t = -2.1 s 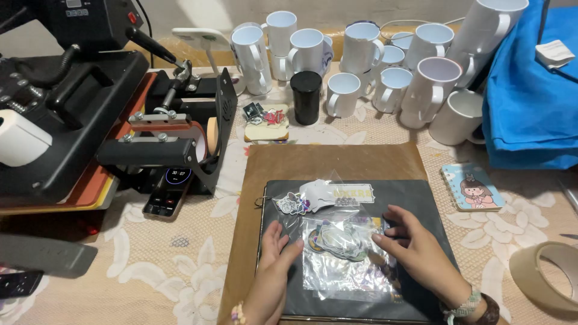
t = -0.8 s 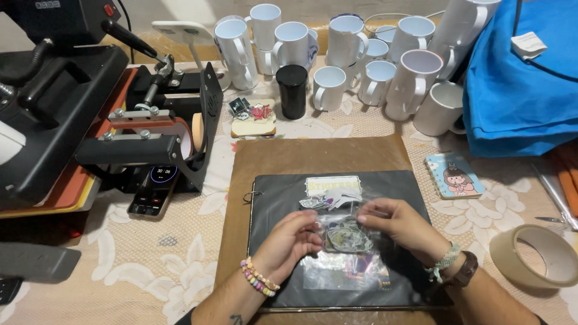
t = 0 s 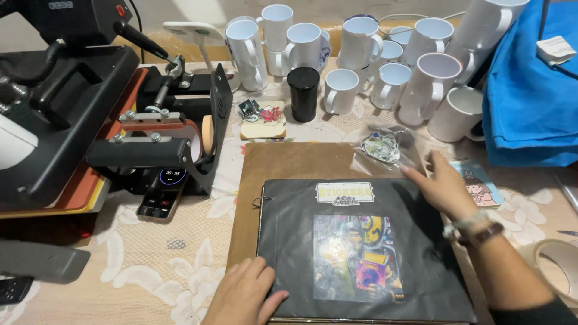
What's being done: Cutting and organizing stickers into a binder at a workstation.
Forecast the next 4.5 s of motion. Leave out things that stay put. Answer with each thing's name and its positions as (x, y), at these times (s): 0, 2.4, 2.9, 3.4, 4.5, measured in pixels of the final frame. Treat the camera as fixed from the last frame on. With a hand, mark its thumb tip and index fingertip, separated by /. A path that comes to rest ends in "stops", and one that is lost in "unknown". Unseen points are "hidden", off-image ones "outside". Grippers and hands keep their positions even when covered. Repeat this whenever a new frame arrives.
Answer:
black sticker binder with brown pages: (357, 248) hidden (257, 274) (258, 270) (263, 274)
right hand: (403, 169)/(428, 151) (425, 252)/(416, 226) (433, 250)/(421, 226) (442, 246)/(435, 224) (420, 224)/(425, 213)

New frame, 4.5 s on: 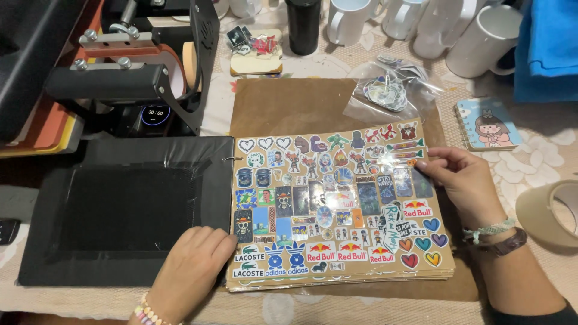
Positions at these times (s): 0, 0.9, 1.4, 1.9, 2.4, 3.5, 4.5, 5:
smartphone: (154, 120) (154, 120) (154, 120) (156, 105) (153, 96) (150, 131) (315, 194) (321, 192)
left hand: (226, 250)/(230, 248) (220, 255)/(216, 258) (228, 250)/(217, 252) (170, 121)/(129, 111) (170, 109)/(140, 109) (163, 162)/(117, 148) (314, 227)/(272, 217) (317, 244)/(274, 232)
right hand: (419, 165)/(426, 154) (417, 165)/(419, 159) (420, 164)/(422, 158) (422, 161)/(421, 156) (421, 160)/(422, 155) (427, 157)/(442, 144) (304, 219)/(318, 184) (317, 210)/(328, 180)

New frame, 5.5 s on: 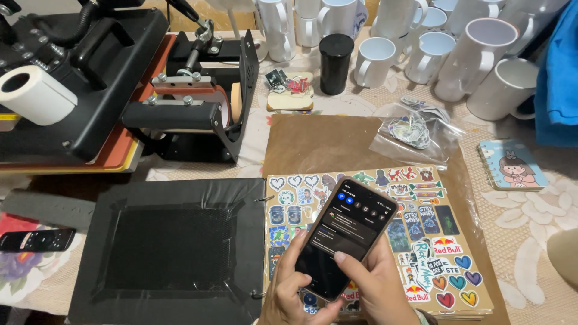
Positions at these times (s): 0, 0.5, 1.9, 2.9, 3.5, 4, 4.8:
black sticker binder with brown pages: (271, 246) (271, 246) (271, 246) (283, 246) (277, 249) stops
smartphone: (345, 239) (338, 240) (190, 143) (201, 165) stops
black-and-white face sticker with text: (434, 265) (434, 265) (434, 265) (434, 265) (439, 257) (440, 256) (400, 255)
Rick and Morty logo sticker: (423, 264) (423, 264) (423, 264) (423, 264) (430, 251) (466, 240) (425, 244)
left hand: (340, 291)/(305, 280) (327, 294)/(298, 284) (201, 164)/(168, 143) (280, 198)/(279, 197) (358, 302)/(346, 248) outside/(380, 262) (391, 269)/(390, 254)
right hand: (338, 255)/(349, 224) (324, 265)/(340, 226) (508, 211)/(496, 185) (465, 311)/(470, 245) (440, 264)/(432, 240) (460, 255)/(453, 238) (420, 263)/(415, 246)

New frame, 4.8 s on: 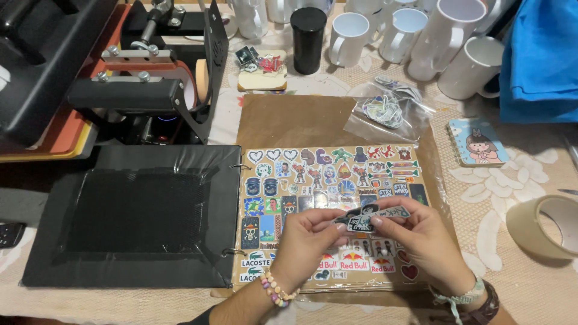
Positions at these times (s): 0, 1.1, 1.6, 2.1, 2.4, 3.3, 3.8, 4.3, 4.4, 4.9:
black sticker binder with brown pages: (246, 217) (246, 217) (246, 217) (246, 217) (246, 217) (246, 217) (251, 214) (252, 212) (252, 214) (256, 210)
black-and-white face sticker with text: (361, 219) (286, 101) (280, 102) (287, 105) stops
Rick and Morty logo sticker: (390, 213) (394, 185) (391, 181) (416, 168) (462, 158) (451, 182) (492, 152) (467, 156) (462, 157) (459, 156)
left hand: (347, 227)/(349, 215) (280, 109)/(276, 101) (279, 99)/(275, 90) (355, 287)/(360, 242) (354, 296)/(361, 248) (356, 286)/(359, 251) (368, 262)/(361, 267) (371, 276)/(362, 276) (369, 277)/(362, 278) (384, 281)/(379, 270)
right hand: (375, 223)/(373, 207) (386, 190)/(388, 177) (387, 186)/(391, 179) (420, 180)/(421, 171) (461, 163)/(461, 167) (458, 179)/(470, 185) (488, 155)/(501, 159) (472, 156)/(482, 164) (470, 157)/(479, 165) (467, 158)/(476, 166)

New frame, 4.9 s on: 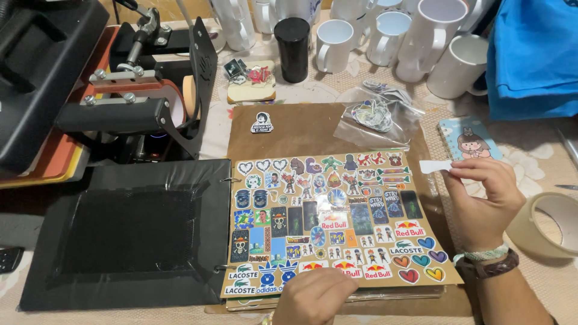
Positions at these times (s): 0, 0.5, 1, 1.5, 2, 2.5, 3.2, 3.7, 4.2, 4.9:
black sticker binder with brown pages: (237, 229) (237, 229) (238, 229) (254, 227) (248, 226) (246, 232) (243, 223) stops
large clear bag of stickers: (388, 95) (388, 95) (388, 95) (388, 95) (388, 95) (388, 95) (388, 95) (388, 95) (388, 95) (355, 104)
Rick and Morty logo sticker: (435, 166) (436, 166) (436, 164) (433, 163) (432, 160) (348, 155) (275, 139) stops
left hand: (357, 303)/(356, 289) (351, 289)/(349, 288) (322, 259)/(327, 249) (160, 302)/(149, 287) (105, 301)/(109, 314) (106, 306)/(110, 319) (242, 280)/(230, 277) (243, 281)/(234, 284) (276, 269)/(272, 279) (297, 275)/(277, 276)
right hand: (446, 166)/(455, 174) (447, 167)/(455, 174) (450, 165)/(459, 173) (447, 166)/(455, 172) (442, 170)/(445, 167) (350, 167)/(349, 156) (286, 171)/(298, 166) (294, 155)/(320, 172) (331, 148)/(355, 166) (332, 141)/(338, 130)

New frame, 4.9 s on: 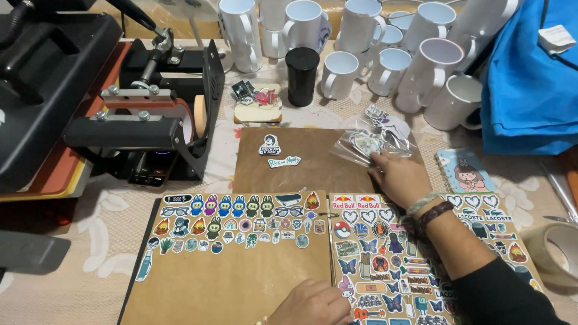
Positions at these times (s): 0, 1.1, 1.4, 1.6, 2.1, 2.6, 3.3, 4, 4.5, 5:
large clear bag of stickers: (384, 131) (397, 118) (391, 125) (357, 163) (325, 226) (323, 231) (312, 228) (304, 251) (319, 264) (318, 275)
left hand: (354, 312)/(332, 313) (355, 319)/(335, 311) (332, 276)/(339, 276) (320, 258)/(325, 229) (324, 257)/(331, 250) (321, 261)/(321, 258) (281, 254)/(284, 238) (295, 257)/(284, 228) (306, 267)/(297, 229) (307, 283)/(315, 247)
right hand: (369, 169)/(373, 157) (427, 75)/(428, 73) (432, 65)/(425, 61) (409, 96)/(388, 92) (368, 140)/(350, 142) (363, 152)/(355, 129) (388, 191)/(396, 181) (425, 244)/(428, 243) (362, 262)/(330, 239) (324, 252)/(305, 242)

